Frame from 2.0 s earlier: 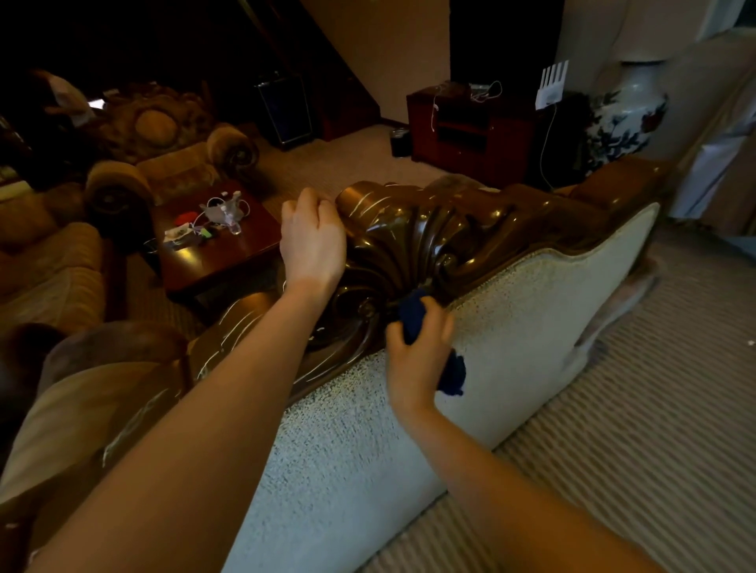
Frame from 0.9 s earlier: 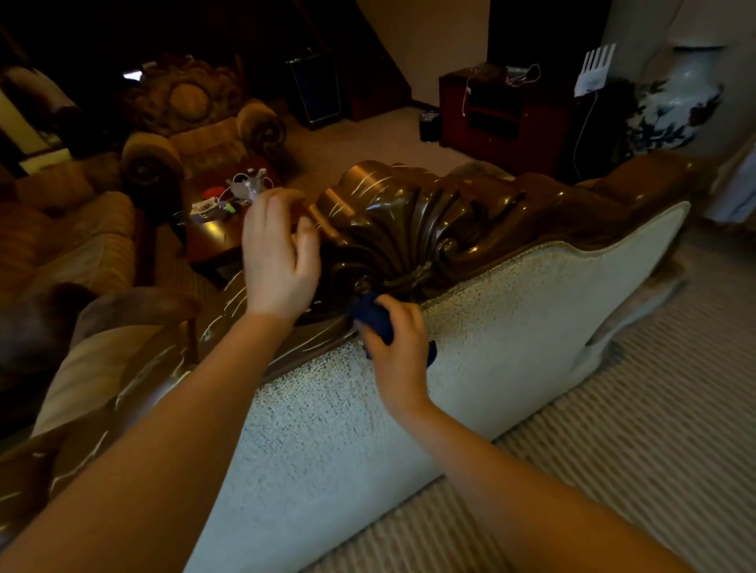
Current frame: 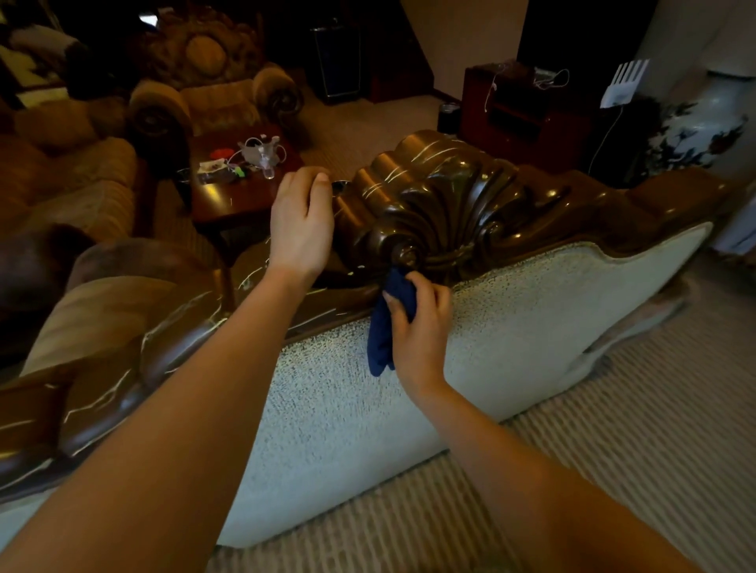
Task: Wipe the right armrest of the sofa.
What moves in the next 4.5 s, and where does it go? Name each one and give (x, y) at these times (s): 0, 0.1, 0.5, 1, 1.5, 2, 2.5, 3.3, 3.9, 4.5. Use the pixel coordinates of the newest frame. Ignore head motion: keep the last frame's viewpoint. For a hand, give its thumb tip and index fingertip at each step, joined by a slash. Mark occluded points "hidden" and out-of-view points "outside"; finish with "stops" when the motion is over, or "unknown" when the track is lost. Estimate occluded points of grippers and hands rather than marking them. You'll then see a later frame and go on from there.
dark blue cleaning cloth: (390, 315) (392, 321) (352, 320) (349, 327) (248, 345) (262, 312) (249, 268) (365, 190) (421, 149) (482, 156)
left hand: (319, 175)/(336, 178) (319, 173)/(336, 177) (268, 184)/(285, 180) (187, 235)/(207, 230) (149, 250)/(176, 245) (146, 245)/(169, 234) (191, 198)/(212, 194) (288, 171)/(300, 156) (313, 126)/(333, 120) (414, 94)/(430, 101)
right hand: (388, 296)/(402, 276) (392, 301)/(403, 281) (339, 322)/(354, 298) (352, 320)/(348, 290) (232, 264)/(210, 228) (256, 237)/(240, 224) (244, 238)/(271, 232) (349, 149)/(364, 150) (418, 124)/(417, 140) (469, 133)/(477, 142)

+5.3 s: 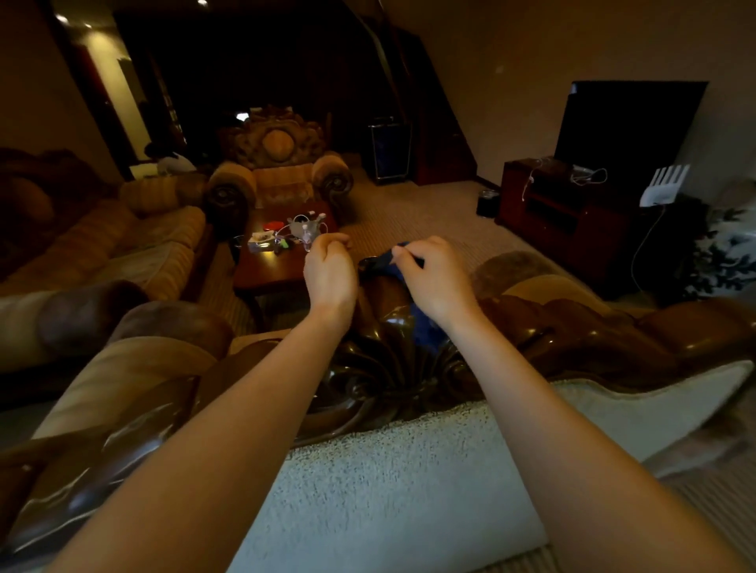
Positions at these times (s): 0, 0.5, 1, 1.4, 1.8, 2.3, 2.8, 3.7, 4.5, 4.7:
dark blue cleaning cloth: (409, 292) (288, 328) (319, 366) (284, 400) (215, 455) (274, 435) (306, 445) (314, 449) (431, 316) (442, 276)
left hand: (336, 241)/(351, 231) (218, 304)/(237, 299) (261, 338)/(284, 332) (253, 331)/(276, 329) (253, 335)/(277, 336) (256, 341)/(275, 342) (254, 343)/(275, 342) (256, 343)/(276, 345) (282, 286)/(301, 279) (337, 260)/(355, 250)
right hand: (396, 247)/(396, 274) (293, 309)/(293, 295) (344, 389)/(355, 362) (286, 426)/(296, 396) (245, 422)/(251, 389) (270, 437)/(295, 408) (318, 437)/(336, 410) (320, 448)/(335, 418) (353, 282)/(342, 257) (440, 265)/(429, 271)

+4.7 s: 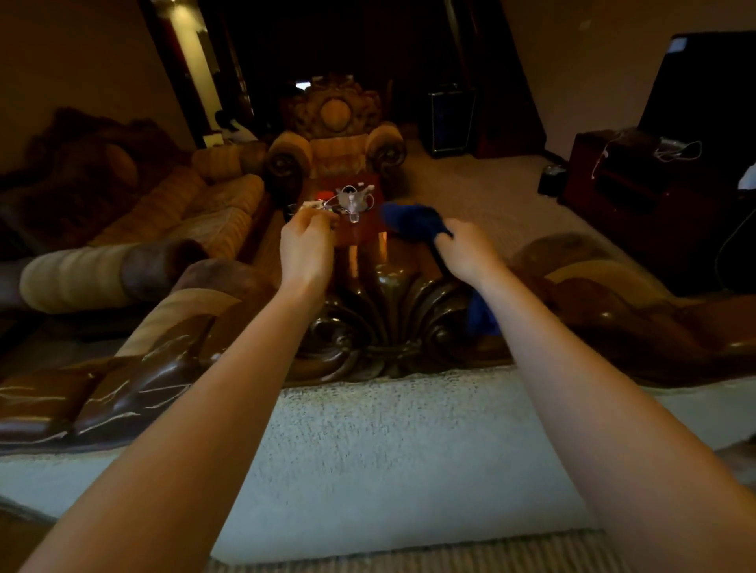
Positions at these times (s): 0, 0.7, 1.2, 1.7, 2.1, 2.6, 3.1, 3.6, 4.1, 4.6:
dark blue cleaning cloth: (439, 242) (402, 336) (363, 328) (344, 404) (413, 352) (427, 369) (555, 329) outside outside outside
left hand: (325, 217)/(343, 208) (367, 210)/(390, 216) (289, 273)/(307, 275) (308, 276)/(318, 278) (309, 277)/(320, 277) (299, 281)/(308, 275) (530, 322)/(522, 299) outside outside outside
right hand: (437, 230)/(427, 236) (363, 345)/(373, 310) (374, 320)/(389, 297) (301, 370)/(308, 343) (432, 350)/(446, 328) (453, 361)/(455, 348) (570, 293)/(562, 288) outside outside outside

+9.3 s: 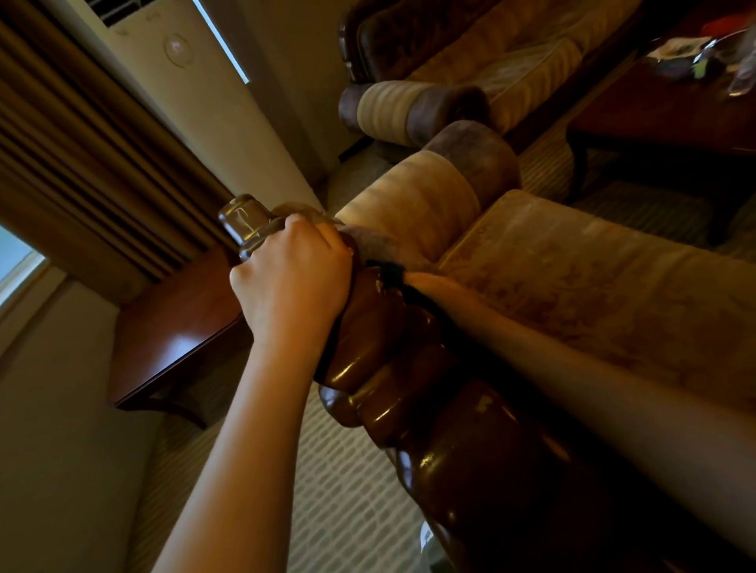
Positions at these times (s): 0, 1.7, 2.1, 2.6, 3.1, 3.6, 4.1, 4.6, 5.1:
dark blue cleaning cloth: (399, 286) (460, 352) (489, 345) (396, 234) (347, 216) (347, 237) (337, 247) (300, 248) (330, 246)
left hand: (314, 219)/(306, 242) (329, 225)/(320, 234) (291, 236)/(270, 267) (305, 188)/(323, 202) (325, 212)/(352, 212) (359, 236)/(366, 244) (353, 221)/(335, 244) (294, 240)/(303, 249) (329, 207)/(347, 230)
right hand: (417, 296)/(401, 281) (415, 273)/(409, 295) (438, 284)/(460, 294) (355, 224)/(381, 223) (322, 162)/(347, 182) (354, 189)/(359, 223) (306, 199)/(324, 196) (331, 226)/(348, 203) (269, 227)/(292, 224)

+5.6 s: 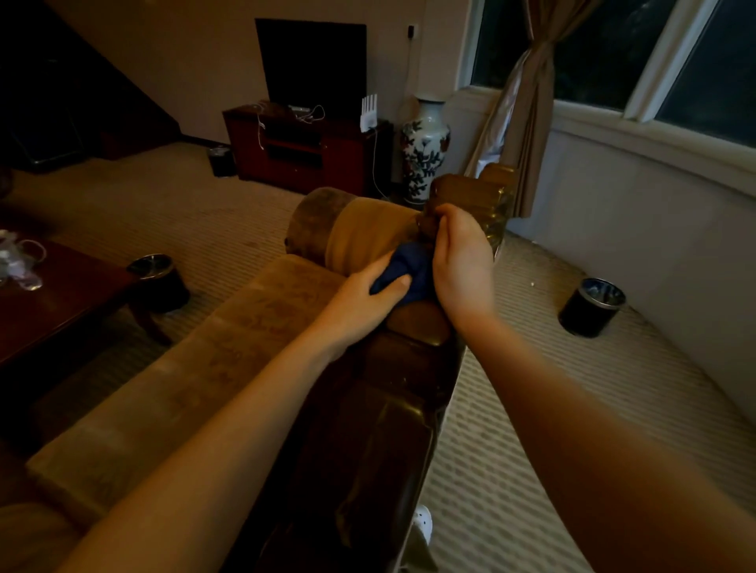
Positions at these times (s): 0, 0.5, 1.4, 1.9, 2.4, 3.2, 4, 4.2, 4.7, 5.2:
dark blue cleaning cloth: (408, 274) (417, 214) (378, 341) (331, 353) (387, 375) (434, 299) (489, 290) (479, 329) (449, 346) (448, 364)
left hand: (412, 272)/(416, 248) (415, 221)/(430, 225) (390, 270)/(398, 262) (287, 285)/(316, 294) (339, 287)/(352, 295) (394, 278)/(406, 276) (423, 269)/(412, 269) (423, 269)/(410, 272) (414, 273)/(414, 288) (362, 280)/(376, 278)
right hand: (445, 222)/(435, 212) (447, 216)/(439, 205) (389, 272)/(376, 253) (312, 349)/(333, 319) (420, 372)/(414, 362) (439, 289)/(459, 267) (483, 299)/(495, 273) (454, 346)/(479, 315) (438, 359)/(462, 315) (429, 377)/(467, 337)

